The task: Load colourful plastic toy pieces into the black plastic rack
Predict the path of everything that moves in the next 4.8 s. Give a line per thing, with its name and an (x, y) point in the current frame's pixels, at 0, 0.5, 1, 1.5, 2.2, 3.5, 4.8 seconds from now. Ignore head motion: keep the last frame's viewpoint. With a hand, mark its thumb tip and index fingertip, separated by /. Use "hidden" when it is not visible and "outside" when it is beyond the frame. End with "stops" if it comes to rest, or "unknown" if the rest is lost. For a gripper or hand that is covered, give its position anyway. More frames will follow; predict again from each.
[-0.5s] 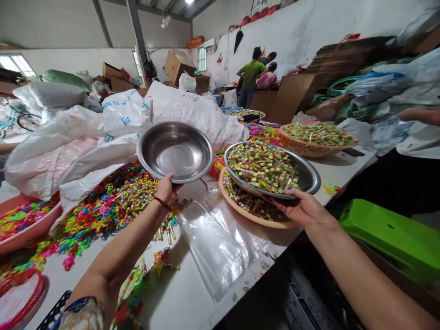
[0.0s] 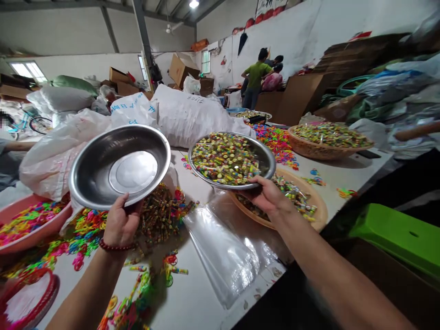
empty steel bowl: (121, 167) (102, 182) (128, 181) (164, 178) (202, 188) (274, 174) hidden
steel bowl of candy tubes: (232, 160) (212, 167) (197, 173) stops
left hand: (129, 193)/(129, 185) (110, 212)/(110, 204) (127, 217)/(129, 206) (157, 209)/(158, 209) (188, 218)/(189, 216) (255, 190)/(257, 194) outside

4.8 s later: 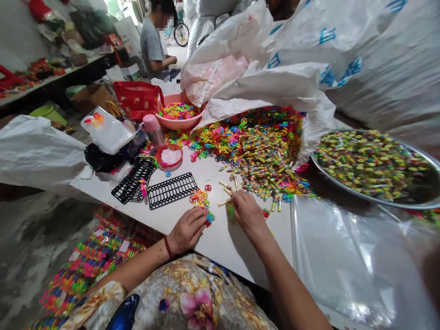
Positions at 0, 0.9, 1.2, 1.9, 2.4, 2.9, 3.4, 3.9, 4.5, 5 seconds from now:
green and blue toy bicycle: hidden hidden hidden hidden hidden (207, 156) (197, 176) (211, 219) (212, 226) (207, 227)
small candy tube: (227, 190) (233, 205) (230, 231) (235, 223) (236, 222) (236, 221) (237, 220) (226, 224) (215, 230) (215, 228)
left hand: (204, 229)/(210, 221) (203, 200)/(201, 193) (212, 206)/(212, 205) (213, 151)/(209, 141) (232, 149)/(233, 140) (215, 157)/(213, 158) (199, 169)/(197, 171) (214, 226)/(209, 216) (215, 222)/(212, 223) (207, 213)/(206, 219)
right hand: (233, 201)/(227, 196) (233, 209)/(234, 199) (221, 236)/(221, 223) (229, 227)/(229, 227) unknown

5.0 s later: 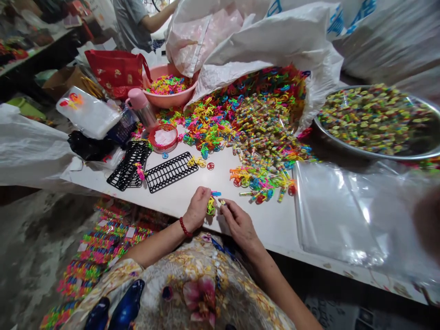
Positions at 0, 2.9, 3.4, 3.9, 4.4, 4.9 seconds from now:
green and blue toy bicycle: (212, 203) (227, 188) stops
small candy tube: (220, 203) (231, 200) (231, 200) (231, 200) hidden hidden

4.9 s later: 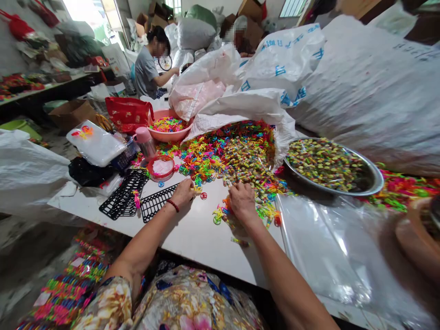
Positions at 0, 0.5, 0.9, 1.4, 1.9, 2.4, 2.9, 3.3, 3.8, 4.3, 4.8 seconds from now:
yellow toy bicycle: (197, 190) (195, 203) (208, 220) (202, 226) (203, 228) (211, 223) (217, 221) stops
green toy bicycle with blue wheel: hidden hidden hidden hidden hidden hidden (198, 177) (192, 187) (208, 225) (207, 219) (209, 224)
left hand: (196, 192)/(193, 189) (198, 206)/(194, 202) (205, 216)/(204, 213) (201, 212)/(198, 217) (204, 213)/(200, 220) (206, 210)/(206, 217) (203, 181)/(195, 174) (198, 188)/(194, 188) (212, 232)/(217, 219) (208, 211)/(207, 220) (212, 218)/(207, 220)
right hand: (231, 194)/(230, 195) (227, 186)/(226, 183) (212, 226)/(208, 222) (209, 229)/(205, 222) (208, 231)/(205, 226) (214, 230)/(209, 228) (213, 186)/(215, 180) (217, 195)/(216, 190) (214, 219)/(208, 213) (215, 225)/(214, 222) (215, 226)/(215, 223)

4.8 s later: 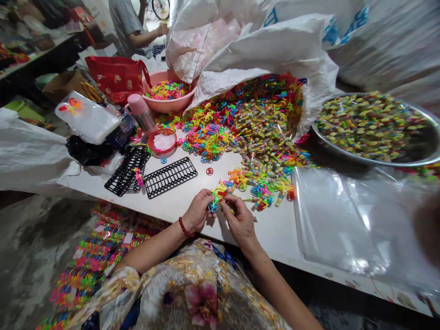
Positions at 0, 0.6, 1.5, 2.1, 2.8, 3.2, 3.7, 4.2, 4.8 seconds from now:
green toy bicycle with blue wheel: (215, 200) (214, 202) (217, 198) (241, 208) (241, 208) hidden hidden hidden hidden
multicoloured toy bicycle: hidden hidden hidden (213, 146) (205, 158) (208, 168) (218, 188) (217, 193) (220, 198)
left hand: (218, 195)/(213, 197) (217, 192)/(214, 197) (216, 187)/(214, 196) (213, 149)/(217, 141) (203, 155)/(201, 154) (207, 174)/(205, 168) (219, 189)/(214, 185) (217, 183)/(212, 191) (222, 189)/(215, 196)
right hand: (221, 203)/(222, 199) (223, 204)/(220, 200) (228, 197)/(221, 190) (253, 170)/(253, 167) (238, 177)/(238, 175) (222, 189)/(219, 194) (218, 198)/(214, 191) (219, 202)/(216, 196) (220, 205)/(219, 202)

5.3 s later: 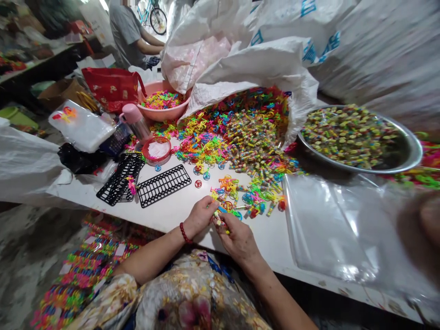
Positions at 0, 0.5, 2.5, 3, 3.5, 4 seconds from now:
yellow toy bicycle with red wheels: (199, 169) (199, 167) (223, 212) stops
left hand: (221, 200)/(215, 209) (199, 168)/(199, 165) (227, 204)/(220, 204) (222, 198)/(220, 203) stops
right hand: (218, 223)/(214, 222) (240, 214)/(238, 210) (232, 216)/(229, 211) (226, 215)/(224, 213) (225, 218)/(223, 214) (221, 223)/(217, 220)

